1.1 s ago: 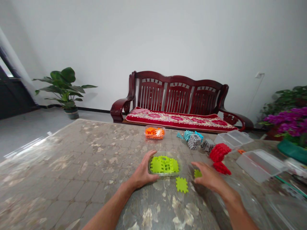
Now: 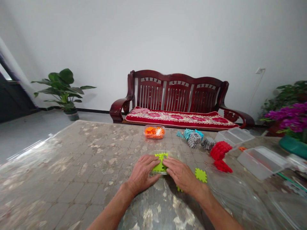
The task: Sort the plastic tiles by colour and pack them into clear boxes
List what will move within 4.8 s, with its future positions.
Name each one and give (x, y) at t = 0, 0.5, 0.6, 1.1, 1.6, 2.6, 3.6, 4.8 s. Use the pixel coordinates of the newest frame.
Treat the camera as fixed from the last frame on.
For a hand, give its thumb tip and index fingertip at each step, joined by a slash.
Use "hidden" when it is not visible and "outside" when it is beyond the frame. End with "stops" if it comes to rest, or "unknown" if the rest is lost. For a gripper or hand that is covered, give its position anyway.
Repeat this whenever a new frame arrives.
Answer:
green plastic tile: (201, 175) (201, 175) (201, 175) (201, 175) (201, 175) (199, 174) (200, 173) (165, 159)
left hand: (159, 175)/(162, 163) (158, 176)/(162, 164) (158, 177)/(162, 165) (161, 176)/(163, 165) (157, 175)/(158, 167) (161, 180)/(166, 170) (157, 173)/(161, 165) (157, 172)/(163, 165)
right hand: (168, 170)/(160, 163) (171, 166)/(163, 164) (171, 165)/(164, 164) (171, 166)/(164, 166) (171, 165)/(166, 166) (202, 182)/(194, 167) (206, 178)/(196, 166) (168, 160)/(164, 162)

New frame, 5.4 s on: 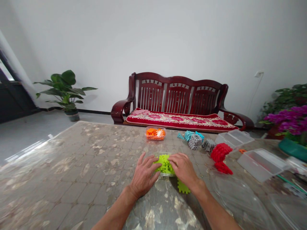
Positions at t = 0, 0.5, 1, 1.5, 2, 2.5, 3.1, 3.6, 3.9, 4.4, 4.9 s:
green plastic tile: (183, 187) (183, 187) (187, 183) (186, 177) (183, 187) stops
left hand: (157, 171)/(162, 167) (157, 175)/(154, 151) (157, 176)/(158, 155) (156, 177)/(158, 156) (157, 177)/(158, 156) (156, 177)/(159, 157) (167, 177)/(171, 168) (167, 176)/(172, 167) (166, 177)/(171, 167) (165, 178)/(172, 164) (161, 178)/(156, 150)
right hand: (171, 161)/(166, 162) (190, 181)/(186, 173) (192, 191)/(186, 181) (192, 176)/(184, 166) (188, 173)/(173, 170) (187, 172)/(175, 173) (182, 170)/(174, 170) (182, 169)/(175, 171) (184, 169)/(175, 166) (193, 172)/(181, 166) (190, 194)/(181, 182)

